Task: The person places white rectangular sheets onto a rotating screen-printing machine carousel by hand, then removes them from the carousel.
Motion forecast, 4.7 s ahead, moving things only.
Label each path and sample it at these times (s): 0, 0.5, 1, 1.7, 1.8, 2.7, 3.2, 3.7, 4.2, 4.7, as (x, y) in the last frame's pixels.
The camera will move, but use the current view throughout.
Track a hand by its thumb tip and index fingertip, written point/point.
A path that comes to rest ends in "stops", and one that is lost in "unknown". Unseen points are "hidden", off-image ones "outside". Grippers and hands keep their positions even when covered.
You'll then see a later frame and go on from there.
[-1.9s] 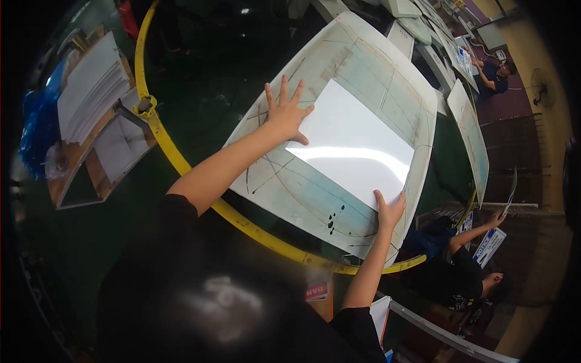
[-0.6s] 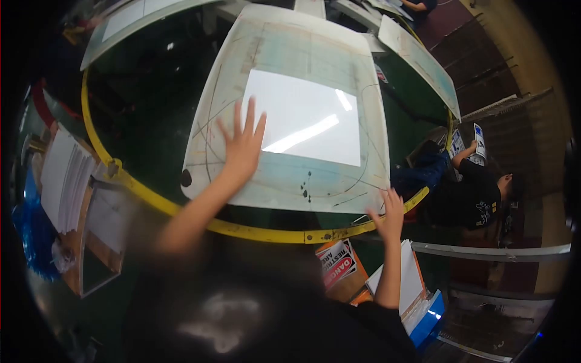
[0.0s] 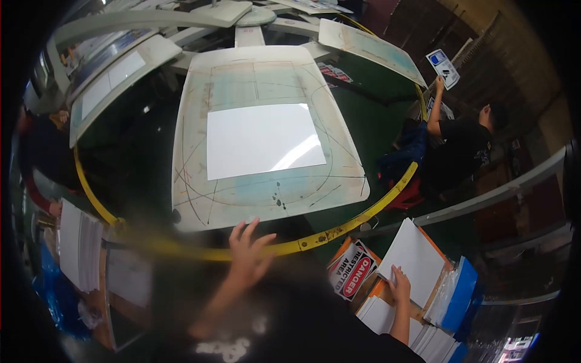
white rectangular sheet: (413, 260) (442, 249) (353, 192) (289, 185) (293, 176) (260, 136) (258, 136) (258, 138) (259, 138) (264, 140)
left hand: (272, 254)/(273, 239) (309, 281)/(318, 264) (305, 261)/(303, 245) (235, 221)/(220, 202) (238, 211)/(227, 191) (218, 167)/(208, 148) (218, 166)/(206, 148) (217, 166)/(207, 148) (217, 165)/(208, 148) (219, 161)/(222, 140)
right hand: (388, 282)/(395, 266) (435, 285)/(437, 273) (336, 279)/(331, 266) (348, 210)/(371, 193) (349, 197)/(369, 179) (299, 152)/(323, 133) (299, 154)/(321, 136) (297, 152)/(318, 137) (294, 153)/(318, 135) (317, 169)/(321, 154)

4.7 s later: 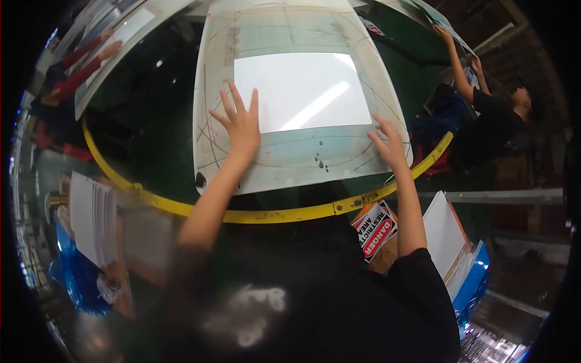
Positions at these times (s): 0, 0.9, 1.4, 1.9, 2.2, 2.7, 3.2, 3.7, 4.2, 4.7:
white rectangular sheet: (442, 231) (446, 243) (450, 246) (489, 260) (506, 260) (416, 203) (357, 144) (304, 89) (290, 87) (285, 93)
left hand: (250, 118)/(254, 92) (329, 237)/(336, 226) (339, 247)/(345, 234) (387, 266)/(393, 247) (416, 279)/(416, 236) (291, 222)/(283, 201) (283, 183)/(273, 167) (261, 124)/(250, 109) (260, 125)/(246, 105) (259, 128)/(245, 106)
right hand: (368, 135)/(373, 118) (415, 254)/(423, 245) (426, 259)/(432, 250) (454, 272)/(464, 267) (422, 275)/(431, 266) (413, 227)/(440, 209) (408, 175)/(419, 162) (380, 105)/(389, 100) (362, 97)/(377, 91) (361, 101)/(376, 95)

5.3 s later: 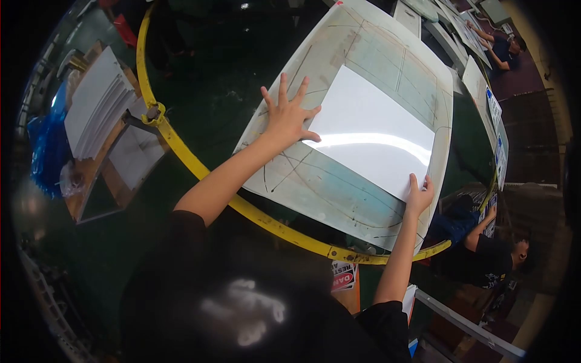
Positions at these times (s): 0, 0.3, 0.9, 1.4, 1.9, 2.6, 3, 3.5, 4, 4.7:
white rectangular sheet: (374, 132) (373, 130) (372, 131) (372, 133) outside stops
white rectangular sheet: (395, 318) (395, 318) (395, 318) (395, 318) (395, 318) (393, 320) (391, 307) (443, 292) (416, 225) (388, 134)
left hand: (317, 142)/(318, 112) (316, 140)/(319, 112) (317, 141)/(320, 114) (316, 140)/(330, 110) (298, 266)/(310, 253) (339, 272)/(354, 269) (355, 279)/(363, 274) (398, 350)/(422, 324) (355, 270)/(364, 241) (326, 143)/(328, 112)
right hand: (412, 175)/(426, 177) (410, 175)/(424, 177) (409, 177)/(424, 178) (411, 197)/(420, 186) (363, 318)/(383, 303) (368, 320)/(375, 316) (384, 335)/(394, 331) (388, 346)/(398, 344) (422, 280)/(444, 278) (408, 198)/(434, 200)

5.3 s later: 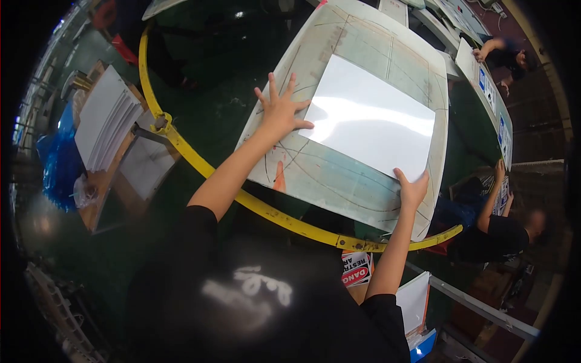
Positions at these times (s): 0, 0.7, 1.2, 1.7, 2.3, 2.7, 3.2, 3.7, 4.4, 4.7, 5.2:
white rectangular sheet: (413, 302) (413, 302) (413, 302) (413, 302) (413, 302) (407, 310) (405, 304) (450, 327) (417, 196) (378, 224) (390, 251)
left hand: (310, 128)/(309, 104) (310, 129)/(311, 105) (310, 129)/(313, 105) (305, 220)/(307, 195) (346, 268)/(367, 251) (327, 278)/(344, 266) (340, 275)/(355, 265) (366, 301)/(381, 285) (345, 234)/(365, 218) (292, 244)/(322, 231) (321, 277)/(341, 278)
right hand: (399, 170)/(423, 169) (396, 171)/(420, 172) (398, 171)/(422, 170) (397, 257)/(418, 243) (379, 316)/(396, 303) (377, 314)/(391, 303) (386, 323)/(393, 318) (425, 361)/(436, 351) (396, 289)/(419, 276) (447, 279)/(454, 260) (424, 301)/(438, 295)

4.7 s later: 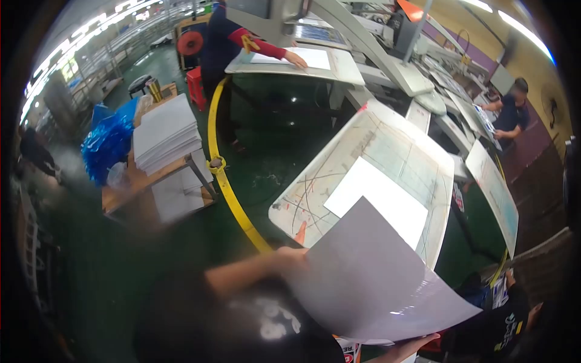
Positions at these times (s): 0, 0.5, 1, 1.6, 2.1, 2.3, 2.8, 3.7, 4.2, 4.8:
white rectangular sheet: (372, 281) (378, 310) (362, 339) (382, 362) outside outside outside outside outside outside
left hand: (308, 254)/(329, 260) (323, 282)/(335, 301) (320, 253)/(344, 270) (396, 333)/(401, 318) outside/(383, 351) outside/(384, 351) outside/(394, 354) outside/(396, 362) outside/(381, 357) outside/(379, 357)
right hand: (431, 333)/(439, 320) outside/(423, 359) outside/(416, 352) outside outside outside outside outside outside outside

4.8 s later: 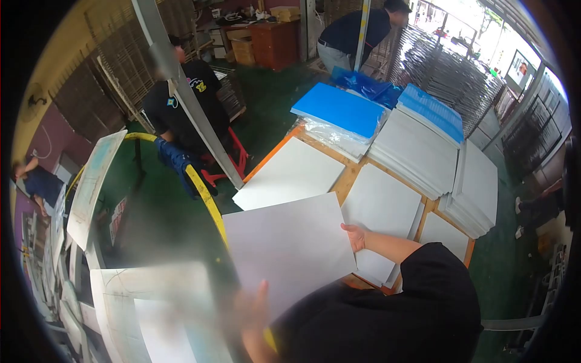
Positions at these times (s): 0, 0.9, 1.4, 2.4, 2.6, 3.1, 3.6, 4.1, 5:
white rectangular sheet: (290, 254) (287, 260) (287, 263) (295, 265) (296, 265) (267, 277) outside outside outside
left hand: (258, 283)/(251, 287) (253, 295)/(246, 294) (260, 295)/(256, 294) (265, 300)/(263, 304) (272, 301)/(269, 304) (250, 341)/(249, 335) outside outside outside
right hand: (341, 224)/(323, 237) (342, 226)/(327, 240) (341, 224)/(326, 237) (343, 220)/(327, 232) (338, 223)/(322, 234) (318, 232)/(298, 229) outside outside outside/(159, 356)

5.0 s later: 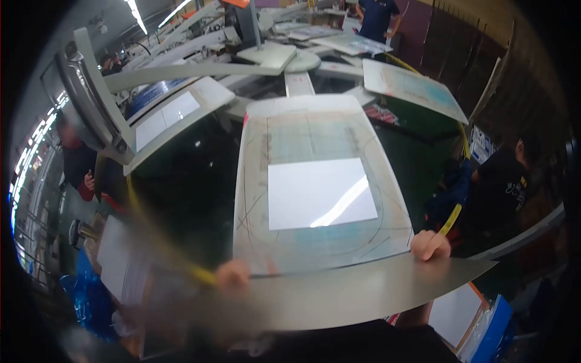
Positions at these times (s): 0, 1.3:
white rectangular sheet: (331, 295) (343, 321)
left hand: (238, 291)/(241, 278) (276, 308)/(278, 291)
right hand: (419, 263)/(426, 256) (418, 280)/(424, 283)

